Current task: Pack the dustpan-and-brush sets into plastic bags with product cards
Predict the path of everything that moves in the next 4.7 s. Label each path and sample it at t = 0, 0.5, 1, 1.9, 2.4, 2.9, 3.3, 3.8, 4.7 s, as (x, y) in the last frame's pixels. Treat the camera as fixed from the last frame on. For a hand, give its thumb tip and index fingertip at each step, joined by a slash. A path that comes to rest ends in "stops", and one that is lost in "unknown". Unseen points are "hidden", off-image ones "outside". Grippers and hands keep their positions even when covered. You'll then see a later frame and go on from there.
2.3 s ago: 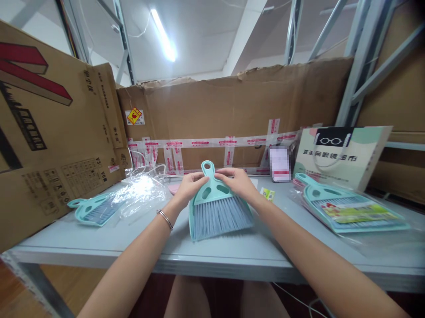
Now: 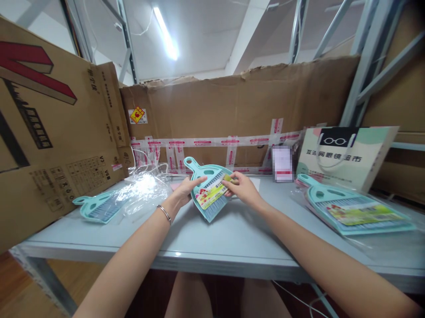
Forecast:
teal dustpan-and-brush set: (210, 191) (210, 183) (222, 180) (223, 177) (242, 168) (244, 168) (242, 168) (243, 169) (228, 186)
green-yellow product card: (212, 192) (213, 183) (223, 179) (229, 178) (246, 168) (248, 168) (247, 169) (247, 169) (232, 185)
clear plastic bag: (147, 188) (147, 188) (139, 188) (155, 170) (192, 174) (164, 181) (173, 183) (197, 202) (198, 174)
left hand: (208, 177)/(207, 177) (208, 184)/(206, 177) (176, 170)/(165, 165) (164, 170)/(167, 168) (183, 184)/(186, 188) (197, 197)/(199, 193) (176, 188)/(186, 186) (174, 179)/(181, 181) (189, 176)/(192, 180)
right hand: (220, 183)/(228, 182) (226, 176)/(237, 174) (224, 182)/(225, 178) (226, 178)/(227, 175) (243, 172)/(245, 167) (243, 172)/(246, 167) (243, 172)/(245, 166) (243, 172)/(245, 167) (231, 185)/(228, 179)

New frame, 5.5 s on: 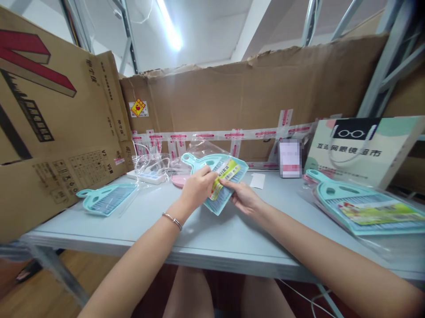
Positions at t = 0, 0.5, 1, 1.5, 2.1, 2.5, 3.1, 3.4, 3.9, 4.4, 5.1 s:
teal dustpan-and-brush set: (219, 179) (226, 172) (223, 177) (220, 172) (221, 163) (227, 157) (219, 160) (225, 156) (227, 165) (379, 200) (334, 187)
green-yellow product card: (224, 178) (229, 173) (224, 179) (221, 172) (221, 165) (227, 160) (217, 168) (223, 171) (226, 176) (392, 210) (343, 199)
clear plastic bag: (208, 163) (219, 164) (221, 172) (220, 175) (221, 171) (227, 166) (218, 162) (225, 159) (227, 166) (381, 206) (338, 196)
left hand: (214, 176)/(217, 181) (218, 171)/(207, 162) (217, 179)/(210, 170) (209, 172)/(211, 171) (208, 169)/(205, 177) (210, 174)/(204, 153) (200, 163)/(193, 172) (207, 169)/(197, 162) (211, 172)/(208, 175) (211, 171)/(214, 176) (187, 167)/(187, 170)
right hand: (221, 180)/(220, 175) (227, 175)/(229, 169) unknown

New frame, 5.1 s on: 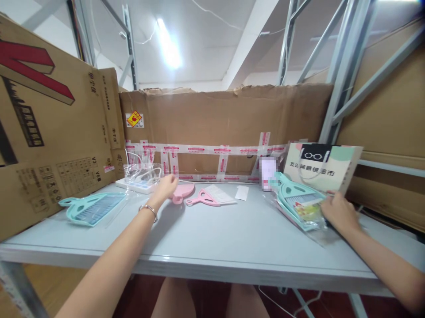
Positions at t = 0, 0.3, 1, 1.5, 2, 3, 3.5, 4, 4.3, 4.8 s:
pink dustpan: (181, 191) (177, 191) (228, 203) (218, 266) (250, 276) (199, 177) (179, 161) (177, 163) (192, 177) (197, 184)
pink brush with white bristles: (210, 197) (210, 197) (210, 197) (210, 197) (210, 197) (212, 198) (213, 196) (222, 187) (218, 199) (212, 196)
left hand: (179, 178)/(179, 181) (196, 192)/(193, 188) (206, 182)/(210, 187) (217, 193)/(222, 194) (241, 221)/(233, 219) (188, 171)/(188, 167) (164, 161)/(162, 158) (164, 162)/(161, 158) (182, 168)/(181, 164) (199, 178)/(202, 174)
right hand: (329, 196)/(327, 192) (335, 187)/(335, 180) (224, 178)/(224, 179) (215, 197)/(211, 196) unknown

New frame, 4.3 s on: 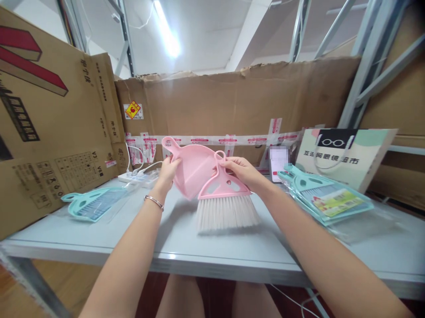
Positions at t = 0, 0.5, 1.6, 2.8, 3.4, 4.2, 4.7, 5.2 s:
pink dustpan: (194, 170) (199, 178) (218, 202) (215, 206) (215, 206) (209, 200) (209, 196) (208, 187)
pink brush with white bristles: (224, 193) (217, 190) (217, 195) (215, 199) (215, 199) (209, 194) (209, 192) (207, 183)
green-yellow product card: hidden hidden hidden hidden hidden hidden (252, 177) (237, 160)
left hand: (183, 160)/(182, 156) (201, 171)/(204, 167) (218, 176)/(216, 182) (211, 175)/(210, 185) (211, 175)/(210, 185) (208, 181)/(205, 184) (206, 182)/(205, 182) (203, 175)/(204, 178)
right hand: (219, 162)/(214, 169) (221, 171)/(211, 159) (213, 168)/(217, 162) (211, 177)/(212, 176) (211, 177)/(212, 177) unknown

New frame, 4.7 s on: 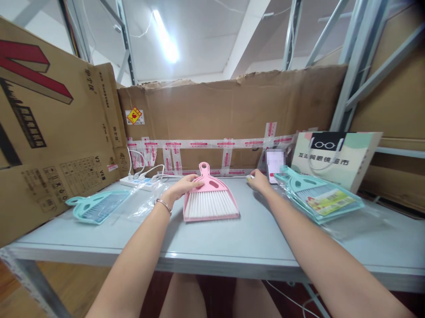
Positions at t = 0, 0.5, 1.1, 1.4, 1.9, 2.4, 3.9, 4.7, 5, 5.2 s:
pink dustpan: (209, 198) (208, 189) (206, 184) (204, 173) (214, 170) (215, 169) (222, 200) (218, 196) (230, 193) (226, 193)
pink brush with white bristles: (209, 193) (207, 185) (205, 180) (201, 169) (212, 167) (213, 165) (219, 196) (216, 191) (227, 187) (224, 187)
green-yellow product card: (250, 178) (234, 163) (208, 189) (207, 176) (216, 170) (218, 170) (224, 199) (231, 193) (232, 192) (229, 194)
clear plastic bag: (142, 202) (142, 202) (142, 202) (142, 202) (150, 195) (154, 196) (200, 178) (211, 178) (223, 176) (225, 180)
left hand: (206, 184)/(205, 184) (203, 177)/(204, 180) (206, 183)/(206, 174) (202, 175)/(200, 164) (172, 178)/(159, 175) (150, 197)/(151, 198) (204, 197)/(207, 199) (222, 192)/(222, 197) (211, 190)/(193, 165) (219, 194)/(209, 186)
right hand: (246, 176)/(247, 174) (228, 163)/(225, 162) (209, 185)/(213, 178) (223, 166)/(225, 165) (218, 173)/(221, 170) (219, 172)/(221, 167) (226, 195)/(225, 200) (224, 193)/(224, 195) (234, 190)/(236, 190) (230, 192)/(230, 193)

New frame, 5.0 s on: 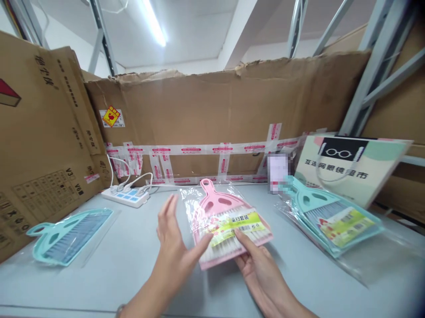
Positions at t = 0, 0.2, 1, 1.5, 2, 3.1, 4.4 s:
pink dustpan: (228, 228) (224, 230) (221, 253) (217, 234) (220, 241) (221, 257) (212, 191)
pink brush with white bristles: (224, 219) (221, 221) (220, 243) (216, 228) (219, 234) (219, 248) (212, 186)
green-yellow product card: (231, 227) (226, 231) (222, 250) (218, 231) (221, 243) (221, 263) (212, 198)
clear plastic bag: (219, 216) (221, 222) (220, 247) (217, 240) (222, 254) (221, 258) (212, 192)
left hand: (204, 230)/(179, 196) (214, 240)/(202, 214) (202, 247)/(199, 232) (198, 249)/(183, 230) outside/(212, 275) (192, 271)/(187, 278) (195, 201)/(190, 189)
right hand: (234, 229)/(235, 221) (229, 232)/(229, 225) (240, 243)/(238, 244) (246, 238)/(252, 232) (272, 308)/(254, 258) (258, 271)/(259, 272) (230, 192)/(237, 180)

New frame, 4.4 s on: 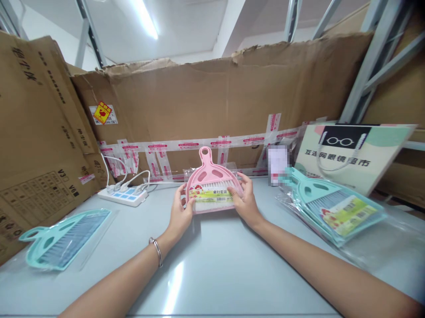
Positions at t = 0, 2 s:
pink dustpan: (212, 186) (249, 162)
pink brush with white bristles: (211, 181) (252, 165)
green-yellow product card: (212, 193) (252, 195)
clear plastic bag: (212, 187) (125, 191)
left hand: (194, 197)/(188, 185) (112, 191)/(98, 188)
right hand: (230, 187)/(237, 174) (261, 178)/(252, 173)

